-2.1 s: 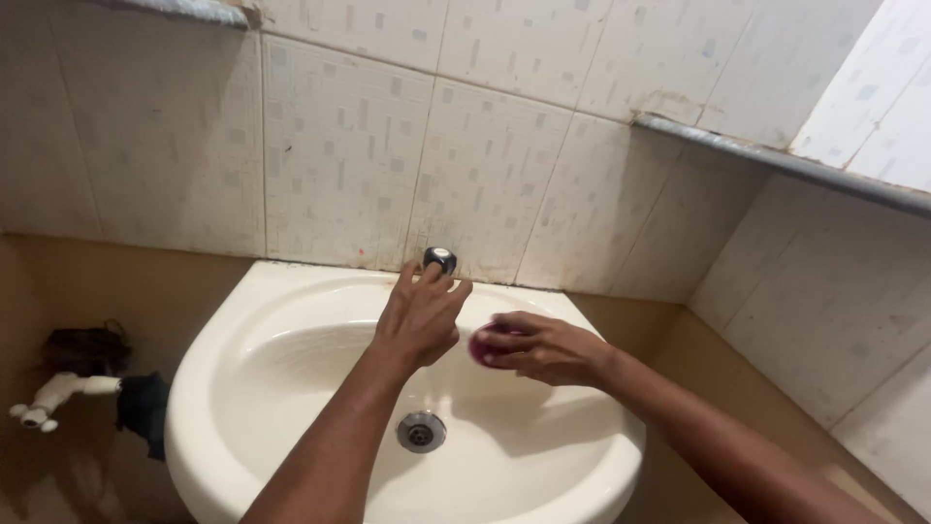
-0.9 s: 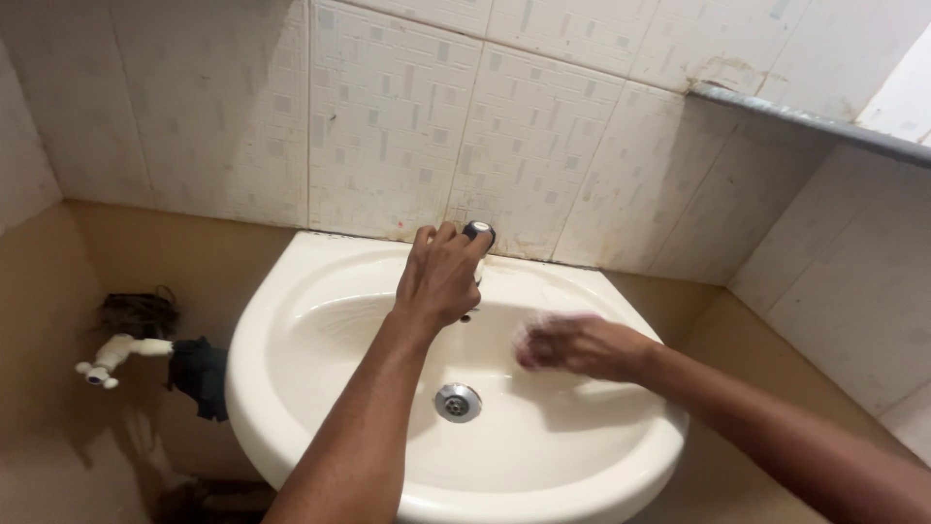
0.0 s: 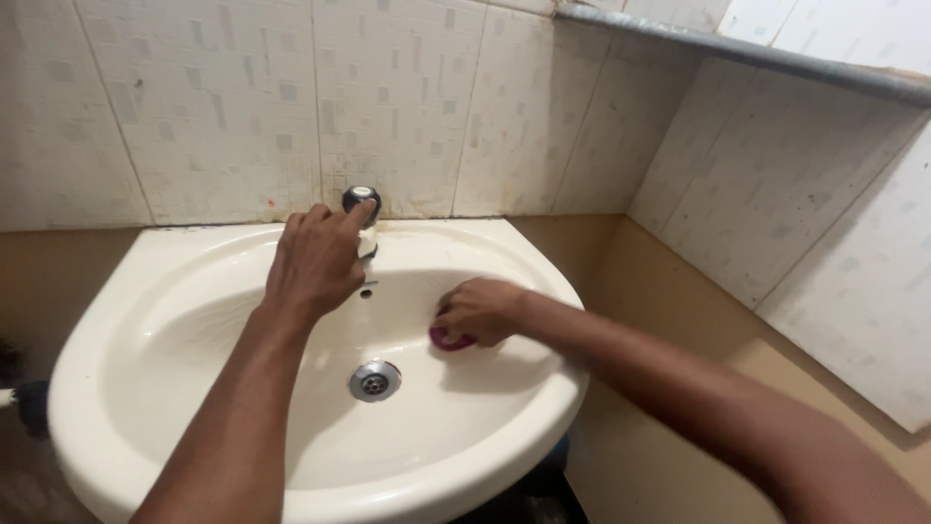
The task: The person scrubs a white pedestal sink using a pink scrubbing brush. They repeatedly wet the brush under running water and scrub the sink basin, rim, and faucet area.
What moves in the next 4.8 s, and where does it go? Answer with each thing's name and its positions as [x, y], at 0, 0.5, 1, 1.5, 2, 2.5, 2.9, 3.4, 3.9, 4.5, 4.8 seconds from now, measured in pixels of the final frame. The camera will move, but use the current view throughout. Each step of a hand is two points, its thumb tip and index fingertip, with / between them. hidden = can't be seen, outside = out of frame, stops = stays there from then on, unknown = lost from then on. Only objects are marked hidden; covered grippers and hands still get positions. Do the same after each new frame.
pink scrubbing brush: [454, 335] [506, 248] [529, 263] [518, 266] [402, 226] [479, 232] [495, 219] [500, 244] [439, 227] [409, 227] [507, 249]
left hand: [342, 256]/[367, 206] [342, 256]/[373, 212] [349, 254]/[374, 226] [348, 251]/[373, 225] [346, 244]/[361, 209] [360, 241]/[338, 225] [361, 242]/[347, 230] [366, 238]/[356, 223] stops
right hand: [470, 344]/[434, 329] [498, 270]/[483, 240] [515, 278]/[511, 250] [500, 277]/[502, 246] [391, 240]/[386, 218] [472, 248]/[470, 234] [481, 215]/[489, 217] [496, 267]/[494, 247] [434, 255]/[428, 229] [393, 237]/[389, 221] [492, 265]/[493, 256]

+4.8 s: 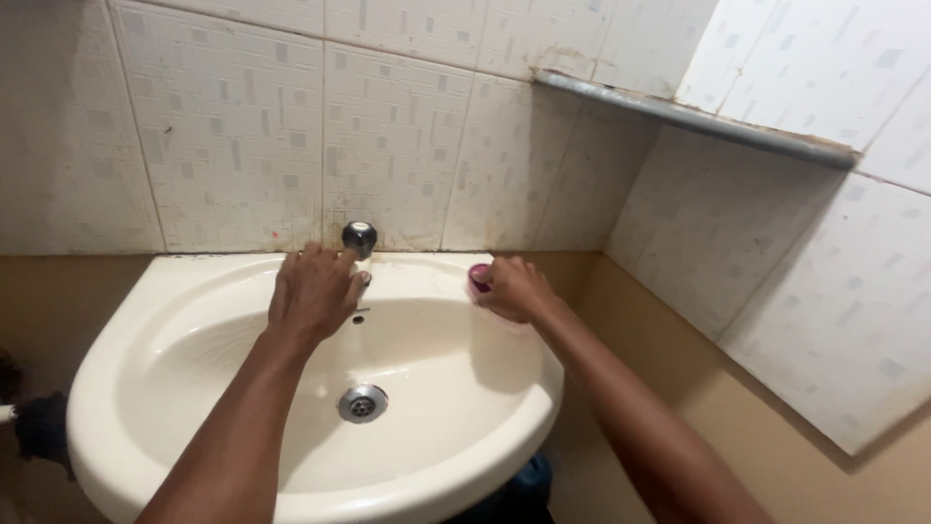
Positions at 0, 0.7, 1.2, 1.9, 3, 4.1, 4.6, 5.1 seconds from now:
pink scrubbing brush: [489, 287] [510, 281] [571, 345] [560, 327] [556, 316] [525, 325] [491, 364] [476, 374]
left hand: [363, 278]/[352, 264] [372, 289]/[383, 274] [363, 291]/[374, 277] [389, 276]/[400, 252] [527, 345]/[507, 304] [448, 336]/[426, 296] [432, 329]/[408, 289] [430, 329]/[413, 292]
right hand: [475, 301]/[476, 293] [499, 291]/[499, 268] [552, 343]/[555, 314] [538, 323]/[541, 297] [544, 328]/[548, 322] [529, 348]/[525, 339] [520, 372]/[500, 368] [502, 378]/[478, 368]

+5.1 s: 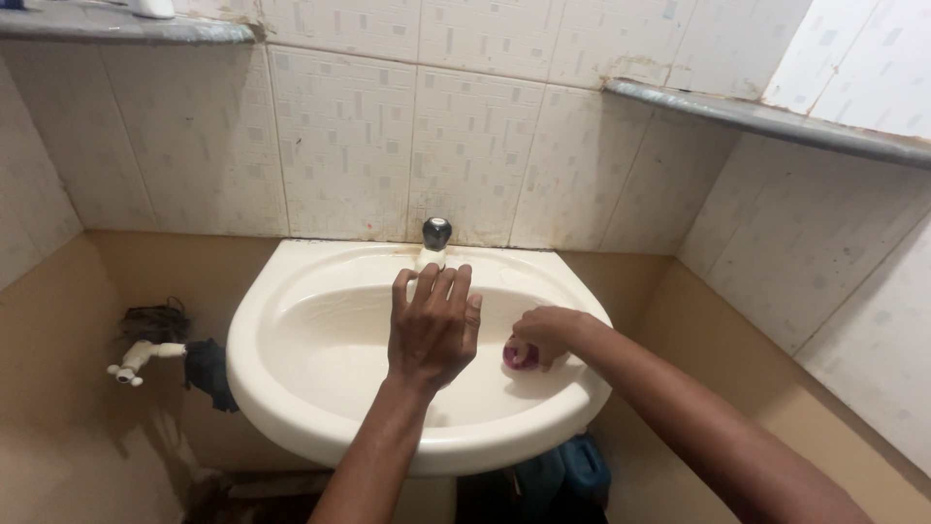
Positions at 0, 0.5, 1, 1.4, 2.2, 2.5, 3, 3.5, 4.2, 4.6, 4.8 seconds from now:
pink scrubbing brush: [524, 355] [504, 396] [488, 391] [452, 396] [388, 364] [375, 327] [407, 309] [508, 303] [499, 309] [407, 317] [366, 263]
left hand: [474, 299]/[463, 268] [470, 296]/[461, 264] [463, 293]/[453, 259] [436, 263]/[424, 233] [328, 240]/[323, 218] [328, 242]/[325, 223] [320, 243]/[318, 226] [321, 243]/[321, 227] [336, 254]/[338, 248] [338, 259]/[338, 254] [311, 246]/[307, 225]
right hand: [548, 361]/[526, 351] [507, 398]/[480, 387] [489, 390]/[462, 368] [418, 402]/[399, 383] [387, 391]/[353, 376] [364, 371]/[329, 365] [416, 334]/[387, 332] [511, 326]/[488, 317] [508, 332]/[479, 321] [409, 344]/[382, 339] [371, 294]/[352, 278]

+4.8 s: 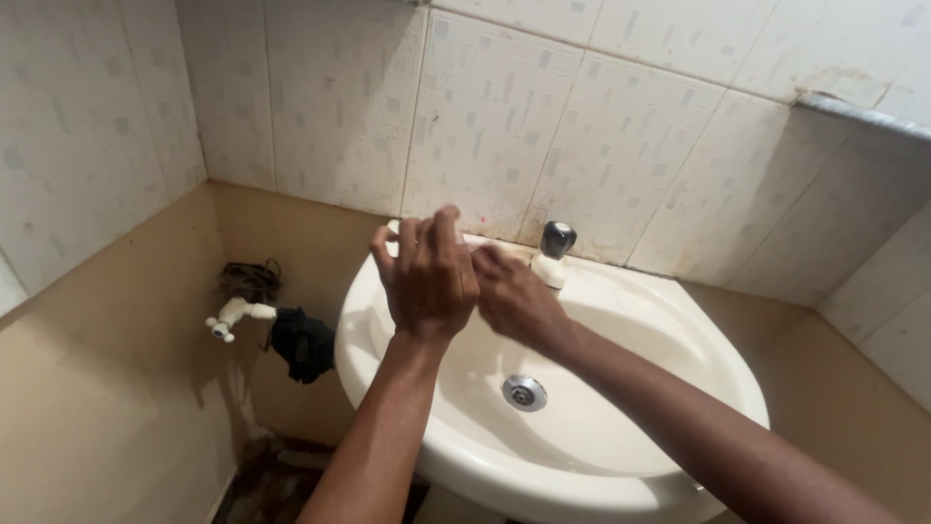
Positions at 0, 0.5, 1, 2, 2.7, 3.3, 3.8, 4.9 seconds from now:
pink scrubbing brush: [484, 262] [462, 253] [464, 242] [404, 237] [395, 265] [466, 253] [420, 269] [467, 230]
left hand: [456, 239]/[454, 214] [406, 217]/[384, 187] [392, 216]/[371, 187] [310, 214]/[270, 194] [315, 239]/[274, 212] [378, 240]/[323, 196] [377, 235]/[324, 194] [359, 231]/[301, 196]
right hand: [484, 297]/[467, 275] [460, 261]/[454, 245] [450, 251]/[448, 232] [394, 246]/[381, 224] [386, 298]/[376, 261] [463, 260]/[467, 255] [407, 285]/[403, 262] [448, 235]/[449, 236]

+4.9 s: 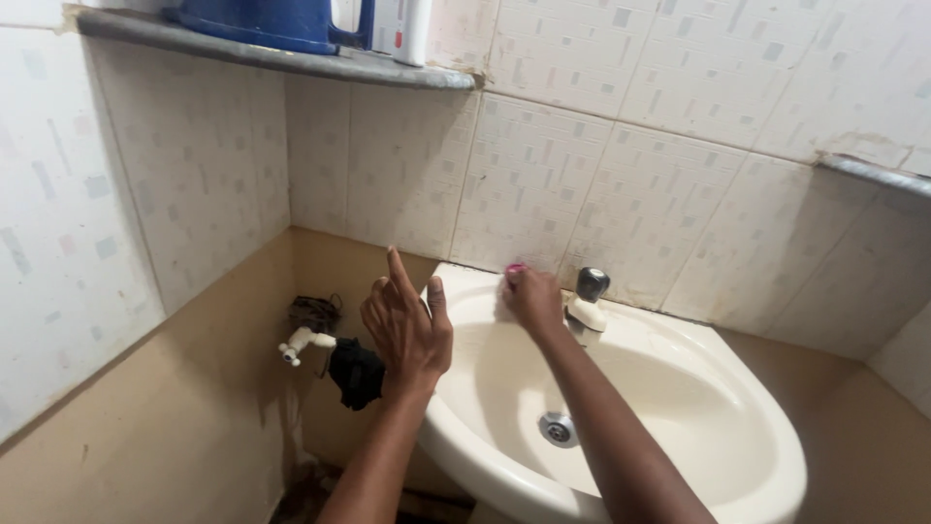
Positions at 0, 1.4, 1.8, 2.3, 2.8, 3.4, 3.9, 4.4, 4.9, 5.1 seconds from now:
pink scrubbing brush: [518, 281] [463, 274] [476, 277] [470, 289] [458, 290] [518, 285] [542, 314] [514, 293] [482, 295] [530, 288]
left hand: [435, 282]/[388, 252] [413, 279]/[370, 255] [414, 277]/[371, 253] [433, 278]/[391, 251] [438, 280]/[396, 252] [447, 281]/[405, 254] [449, 283]/[408, 257] [447, 279]/[408, 255] stops
right hand: [501, 284]/[502, 285] [442, 280]/[438, 267] [457, 290]/[452, 277] [466, 303]/[459, 289] [455, 307]/[452, 295] [529, 298]/[521, 288] [535, 301]/[538, 302] [501, 302]/[502, 288] [482, 306]/[481, 285] [521, 289]/[522, 281]

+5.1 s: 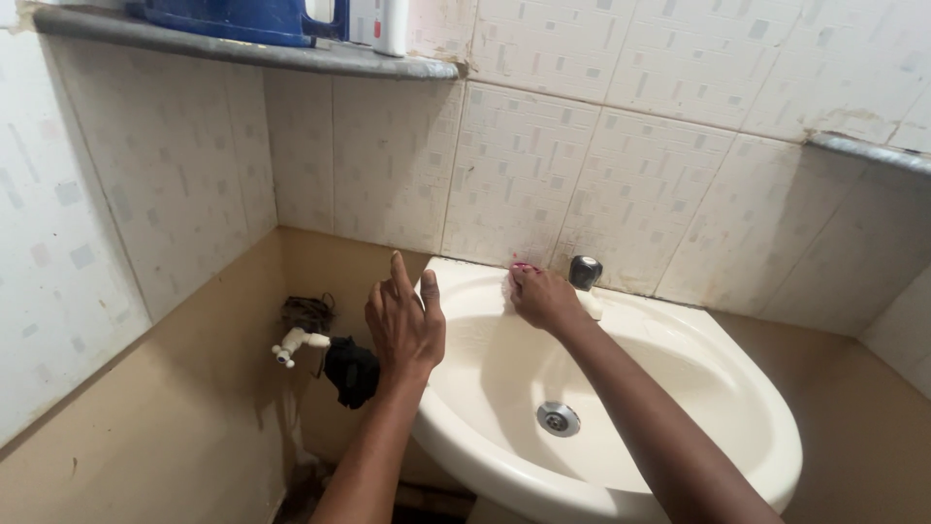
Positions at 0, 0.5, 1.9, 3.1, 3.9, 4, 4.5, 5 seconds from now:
pink scrubbing brush: [521, 279] [526, 280] [514, 280] [505, 277] [450, 292] [470, 284] [544, 297] [518, 283]
right hand: [512, 281]/[513, 272] [519, 291]/[522, 291] [503, 285]/[499, 267] [496, 274]/[503, 251] [443, 322]/[433, 297] [466, 309]/[457, 287] [530, 295]/[534, 290] [503, 296]/[508, 273]

